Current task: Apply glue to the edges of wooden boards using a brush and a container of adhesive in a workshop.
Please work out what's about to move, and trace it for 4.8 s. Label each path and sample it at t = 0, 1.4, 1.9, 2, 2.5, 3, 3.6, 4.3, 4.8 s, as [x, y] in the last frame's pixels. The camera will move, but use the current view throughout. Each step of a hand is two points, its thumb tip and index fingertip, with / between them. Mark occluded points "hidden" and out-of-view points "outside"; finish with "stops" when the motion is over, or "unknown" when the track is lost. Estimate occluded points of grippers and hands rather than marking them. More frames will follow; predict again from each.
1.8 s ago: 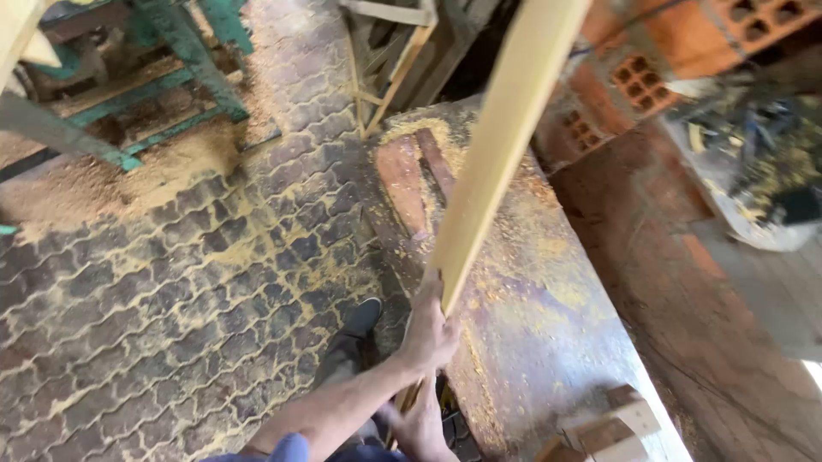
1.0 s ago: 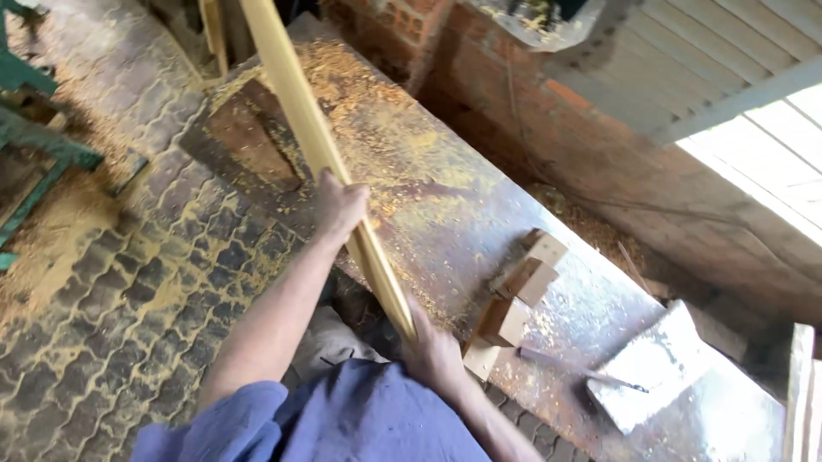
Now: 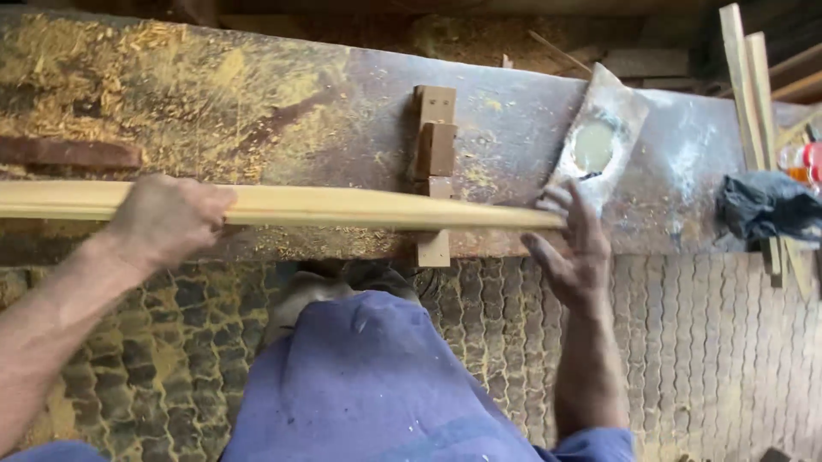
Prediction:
long pale wooden board: [161, 201] [122, 190] [140, 175] [122, 174] [439, 122] stops
wooden slab with glue hollow: [595, 144] [595, 144] [595, 144] [595, 144] [595, 144] [713, 78] [691, 185] [548, 366] hidden
thin dark glue applicator stick: [523, 201] [523, 201] [523, 201] [523, 201] [523, 201] [540, 160] [500, 221] [271, 273] [138, 304]
brown wooden board-holding jig: [434, 173] [328, 177] [330, 169] [348, 146] [348, 146] [348, 146] [348, 146] [348, 146] hidden
left hand: [222, 203]/[203, 212] [252, 176]/[240, 183] [275, 188]/[248, 158] [262, 191]/[232, 161] [410, 267]/[400, 250] [507, 195]/[508, 196] [478, 231]/[468, 234] [300, 288]/[261, 287] [181, 307]/[147, 320]
right hand: [530, 229]/[555, 188] [327, 227]/[359, 200] [328, 227]/[353, 210] [338, 236]/[363, 219] [559, 221]/[585, 229] [577, 199]/[569, 197] [559, 282]/[550, 276] [498, 363]/[490, 358] [461, 279]/[447, 272]

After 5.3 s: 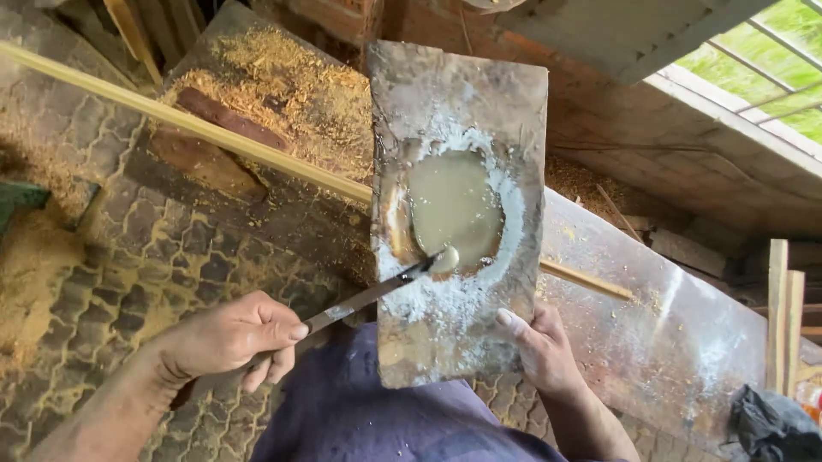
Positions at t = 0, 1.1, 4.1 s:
wooden slab with glue hollow: [457, 212] [411, 205] [541, 223]
thin dark glue applicator stick: [308, 327] [270, 278] [207, 233]
left hand: [304, 332]/[284, 369] [253, 291]/[236, 305] [206, 236]/[203, 257]
right hand: [505, 318]/[488, 305] [457, 291]/[447, 287] [558, 330]/[548, 319]

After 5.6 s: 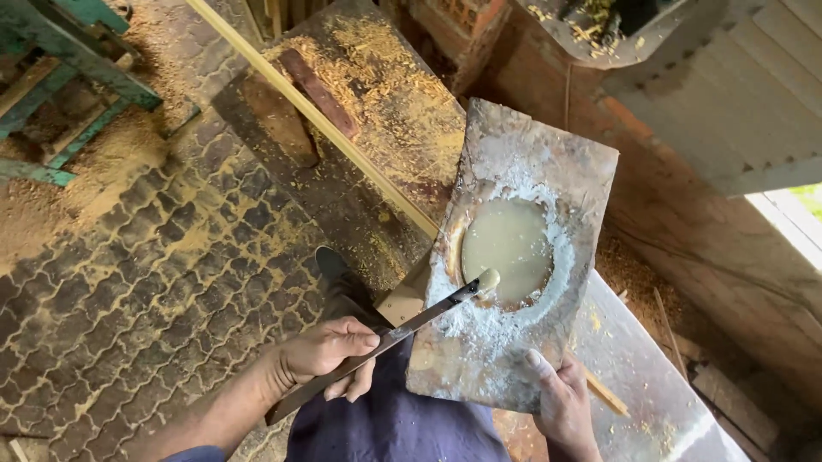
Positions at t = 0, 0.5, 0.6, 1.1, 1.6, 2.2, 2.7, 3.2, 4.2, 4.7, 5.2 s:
wooden slab with glue hollow: [509, 252] [495, 250] [498, 253] [582, 275] [710, 314] [692, 299] [647, 287] [621, 280] [449, 208] [475, 219] [523, 262]
thin dark glue applicator stick: [376, 346] [347, 328] [341, 321] [318, 277] [338, 291] [358, 292] [260, 188] [162, 95] [257, 214] [311, 311] [337, 316]
left hand: [373, 338]/[363, 374] [342, 318]/[342, 359] [334, 310]/[336, 352] [317, 276]/[320, 311] [341, 297]/[332, 323] [363, 297]/[348, 313] [268, 199]/[253, 214] [166, 110]/[152, 134] [250, 230]/[213, 242] [301, 314]/[270, 337] [332, 317]/[321, 343]
right hand: [533, 357]/[520, 343] [524, 360]/[511, 352] [526, 363]/[512, 357] [607, 402]/[594, 384] [691, 448]/[680, 409] [677, 433]/[669, 402] unknown

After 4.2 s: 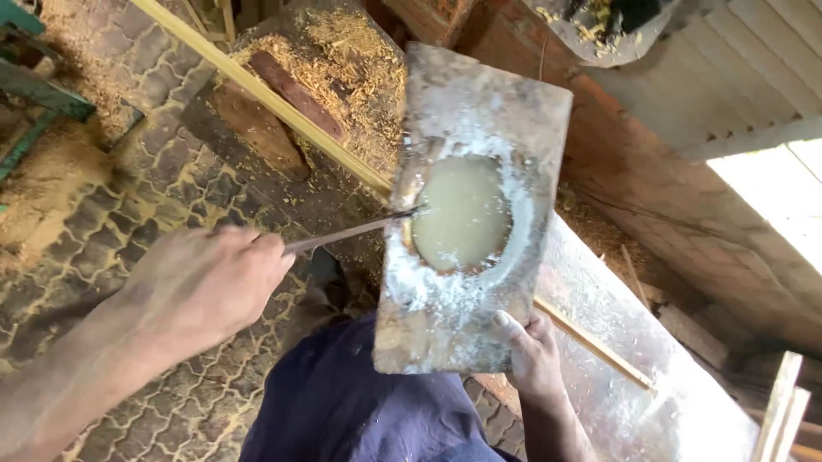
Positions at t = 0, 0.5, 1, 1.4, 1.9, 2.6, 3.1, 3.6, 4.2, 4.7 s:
wooden slab with glue hollow: [465, 213] [492, 221] [541, 257] [573, 281] [727, 418] [654, 448] [638, 435] [676, 386] [677, 348] [688, 330]
thin dark glue applicator stick: [283, 250] [351, 339] [373, 338] [380, 315] [435, 336] [495, 372] [469, 332] [428, 286] [478, 358] [403, 314]
left hand: [280, 268]/[243, 285] [342, 345]/[315, 373] [368, 339]/[362, 367] [379, 320]/[377, 345] [434, 350]/[422, 371] [501, 381]/[475, 386] [470, 343]/[446, 351] [424, 307]/[407, 321] [479, 371]/[460, 389] [408, 332]/[394, 353]
right hand: [506, 318]/[491, 311] [520, 328]/[505, 315] [556, 367]/[541, 357] [586, 403]/[572, 397] outside outside outside outside [668, 445]/[662, 458] [687, 429]/[676, 421]

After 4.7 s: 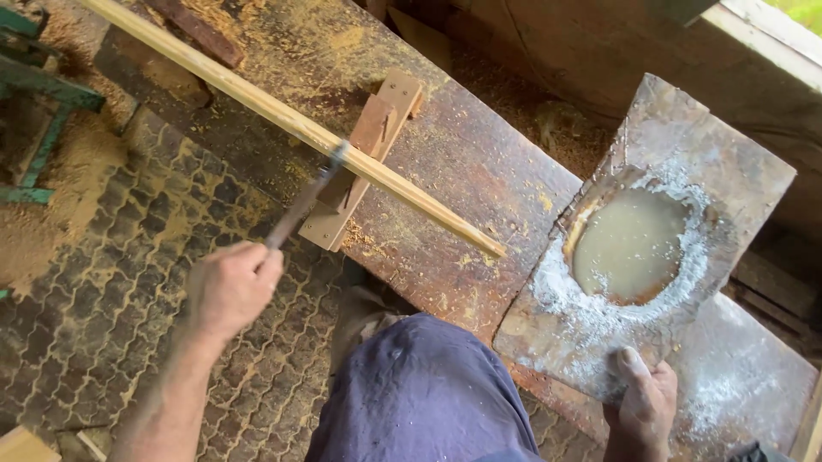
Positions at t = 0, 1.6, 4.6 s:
thin dark glue applicator stick: [276, 240] [186, 224] [0, 18]
left hand: [282, 259]/[269, 281] [178, 249]/[156, 268] [16, 28]/[30, 39]

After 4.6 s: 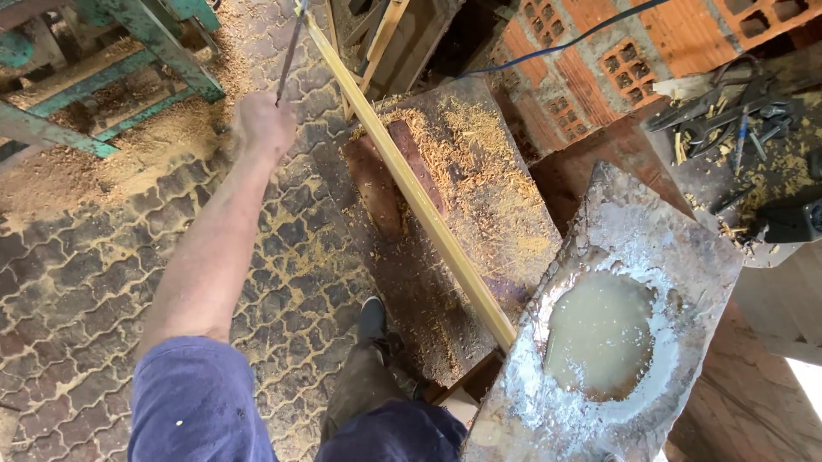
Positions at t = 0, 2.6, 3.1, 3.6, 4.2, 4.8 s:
thin dark glue applicator stick: [280, 92] [405, 233] [322, 146] [347, 129] [377, 288] [381, 371]
left hand: [287, 107]/[287, 115] [400, 243]/[406, 257] [331, 156]/[344, 163] [347, 163]/[349, 165] [378, 306]/[341, 299] [366, 367]/[343, 390]

